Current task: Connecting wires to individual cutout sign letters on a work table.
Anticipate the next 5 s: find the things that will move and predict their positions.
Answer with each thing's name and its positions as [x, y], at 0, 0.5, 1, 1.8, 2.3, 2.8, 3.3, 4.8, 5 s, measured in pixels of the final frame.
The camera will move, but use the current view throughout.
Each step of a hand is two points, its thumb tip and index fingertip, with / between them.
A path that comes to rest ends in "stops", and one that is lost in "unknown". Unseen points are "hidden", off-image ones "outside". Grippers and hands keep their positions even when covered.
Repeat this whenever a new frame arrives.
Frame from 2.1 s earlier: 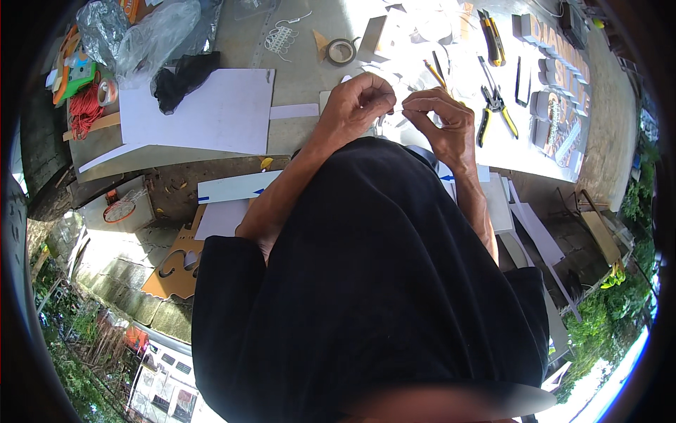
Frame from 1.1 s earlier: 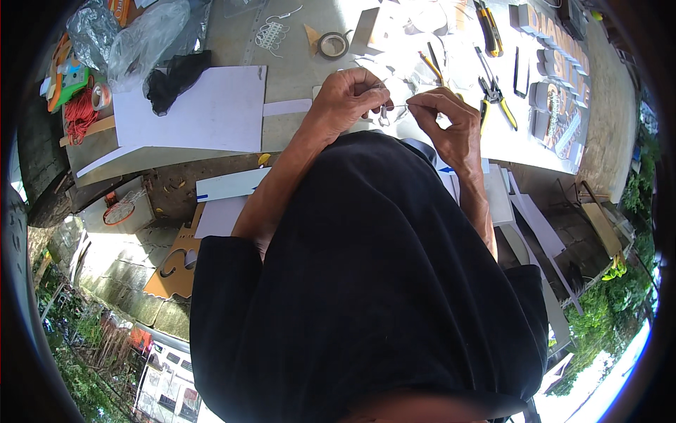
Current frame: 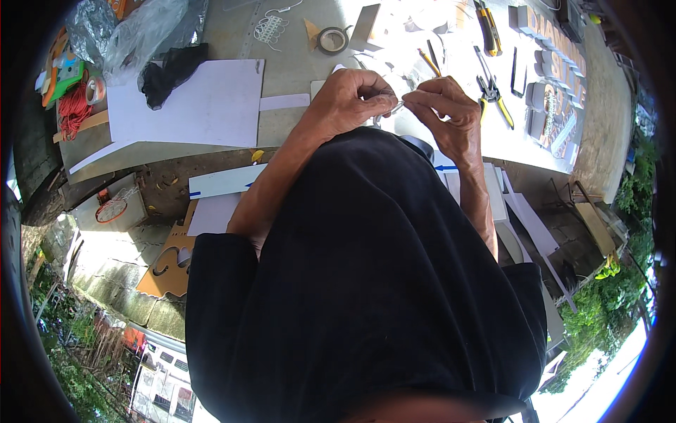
white wired LED module string: [384, 111] [384, 105] [375, 101] [373, 119] [372, 122] [373, 122] [374, 124] [365, 94] [368, 98]
left hand: [391, 101]/[388, 102] [397, 110]/[393, 105] [391, 105]/[394, 99] [386, 108]/[388, 104] [383, 113]/[386, 107] [386, 113]/[388, 108] [391, 114]/[393, 112] [379, 102]/[381, 99] [381, 105]/[381, 104]
right hand: [409, 108]/[408, 95] [410, 107]/[411, 99] [404, 104]/[401, 109] [404, 111]/[403, 96] [410, 108]/[404, 97] [407, 111]/[406, 104] [407, 113]/[407, 108] [396, 113]/[399, 102] [397, 114]/[400, 102]

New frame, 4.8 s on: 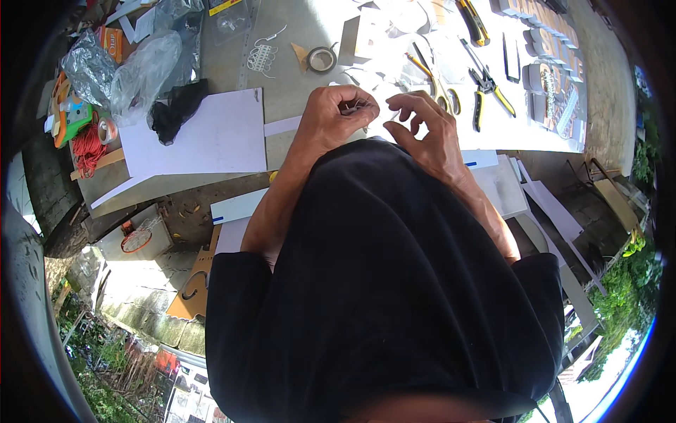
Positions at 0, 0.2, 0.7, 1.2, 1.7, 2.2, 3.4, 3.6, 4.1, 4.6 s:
white wired LED module string: [357, 108] [361, 112] [360, 111] [363, 112] [359, 110] [357, 106] [365, 122] [354, 111] [364, 120] [354, 110]

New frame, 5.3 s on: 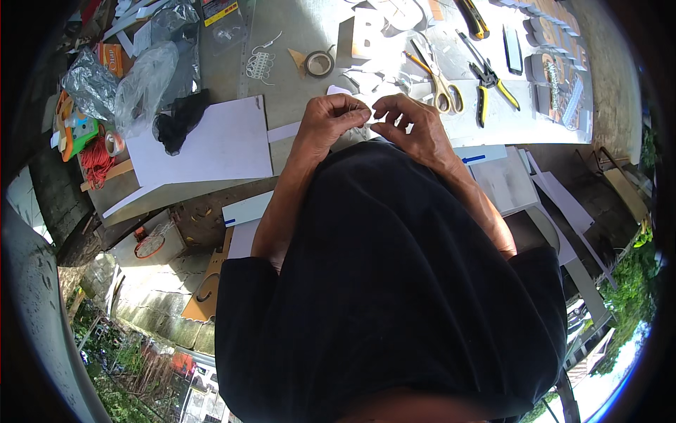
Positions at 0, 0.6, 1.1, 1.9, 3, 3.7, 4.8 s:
white wired LED module string: [357, 123] [359, 126] [366, 129] [360, 102] [371, 106] [369, 112] [343, 106]
thin white wire: hidden hidden [428, 45] [423, 40] [383, 121] [388, 95] [380, 114]
left hand: [365, 114]/[368, 112] [376, 132]/[374, 126] [377, 123]/[375, 120] [357, 96]/[360, 93] [367, 100]/[374, 94] [369, 102]/[373, 103] [363, 95]/[363, 97]
right hand: [375, 126]/[378, 109] [379, 124]/[378, 117] [388, 123]/[389, 116] [432, 46]/[438, 48] [393, 122]/[393, 117] [398, 91]/[396, 96] [397, 112]/[397, 116]

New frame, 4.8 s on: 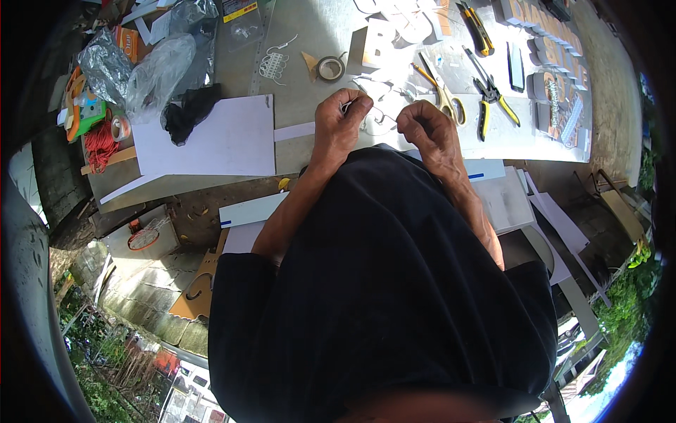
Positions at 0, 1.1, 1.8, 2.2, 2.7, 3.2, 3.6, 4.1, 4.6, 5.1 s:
white wired LED module string: [351, 109] [348, 115] [339, 111] [344, 113] [361, 111] [361, 113] [364, 114] [365, 110] [361, 117] [365, 117]
thin white wire: [387, 115] [398, 93] [391, 100] [373, 106] stops
left hand: [371, 99]/[371, 102] [345, 105]/[362, 108] [325, 91]/[358, 84] [339, 101]/[354, 107] [361, 120]/[368, 109] [359, 105]/[367, 101] [359, 107]/[366, 104] [363, 108]/[370, 107] [359, 100]/[367, 100] [366, 113]/[372, 105]
right hand: [403, 118]/[402, 122] [418, 87]/[412, 90] [410, 89]/[407, 88] [385, 108]/[382, 105] [381, 107]/[379, 101] [385, 109]/[382, 106] [386, 107]/[383, 102] [385, 105]/[382, 101] [382, 107]/[382, 104] [387, 104]/[384, 102]

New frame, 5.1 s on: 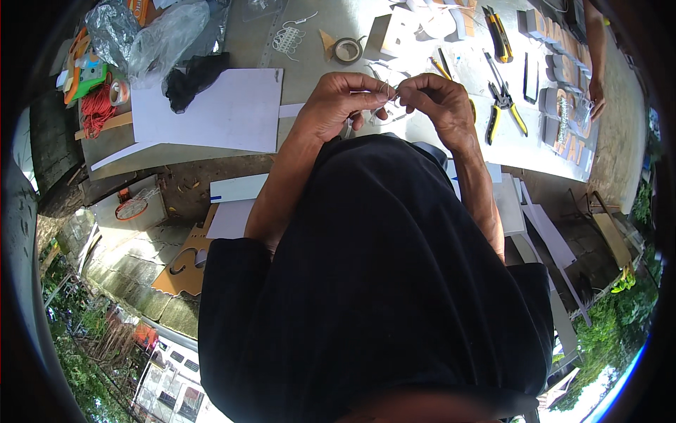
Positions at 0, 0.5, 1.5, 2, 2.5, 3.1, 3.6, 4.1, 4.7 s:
white wired LED module string: [380, 104] [381, 103] [381, 95] [378, 91] [375, 96] [375, 112] [394, 109] [400, 106] [401, 106]
thin white wire: [396, 94] [397, 95] [396, 93] [397, 90] [396, 88] [404, 105] [407, 108] [414, 107] [424, 109]
left hand: [382, 99]/[388, 92] [383, 99]/[388, 93] [396, 101]/[390, 82] [391, 92]/[390, 81] [382, 81]/[384, 77] [389, 100]/[394, 97] [399, 107]/[400, 100] [409, 114]/[410, 104] [421, 117]/[417, 107]
right hand: [405, 93]/[401, 91] [406, 95]/[402, 93] [404, 92]/[402, 91] [405, 92]/[401, 91] [402, 98]/[401, 96] [418, 98]/[413, 87] [418, 110]/[416, 103] [419, 112]/[414, 106] [429, 113]/[428, 107]

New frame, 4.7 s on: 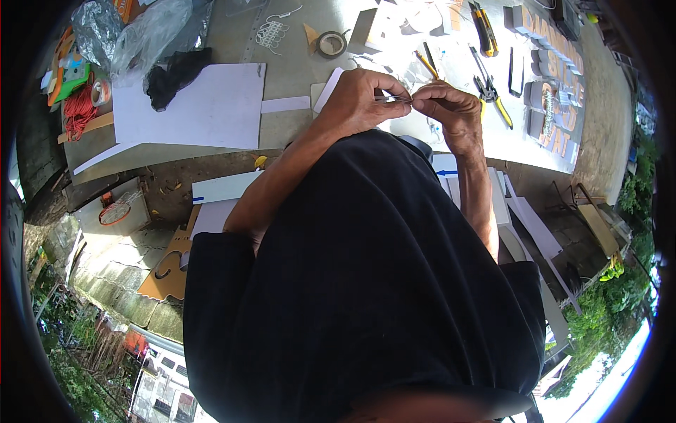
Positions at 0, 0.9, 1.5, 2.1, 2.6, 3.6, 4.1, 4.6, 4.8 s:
white wired LED module string: [387, 99] [391, 104] [395, 107] [395, 113] [396, 113] [380, 108] [383, 108] [377, 110] [376, 107]
thin white wire: [410, 102] [410, 106] [406, 106] [406, 110] [407, 112] [403, 108] stops
left hand: [407, 110]/[402, 100] [404, 114]/[401, 108] [398, 114]/[399, 110] [396, 118]/[398, 114] [397, 120]/[399, 116] [400, 112]/[401, 105] [393, 117]/[397, 113] [394, 112]/[400, 106] [393, 115]/[392, 110]
right hand: [415, 106]/[414, 99] [417, 104]/[412, 98] [413, 110]/[410, 103] [416, 108]/[411, 104] [415, 113]/[412, 110] [408, 113]/[405, 116] [409, 122]/[410, 110] [410, 114]/[402, 117] [412, 119]/[412, 102]

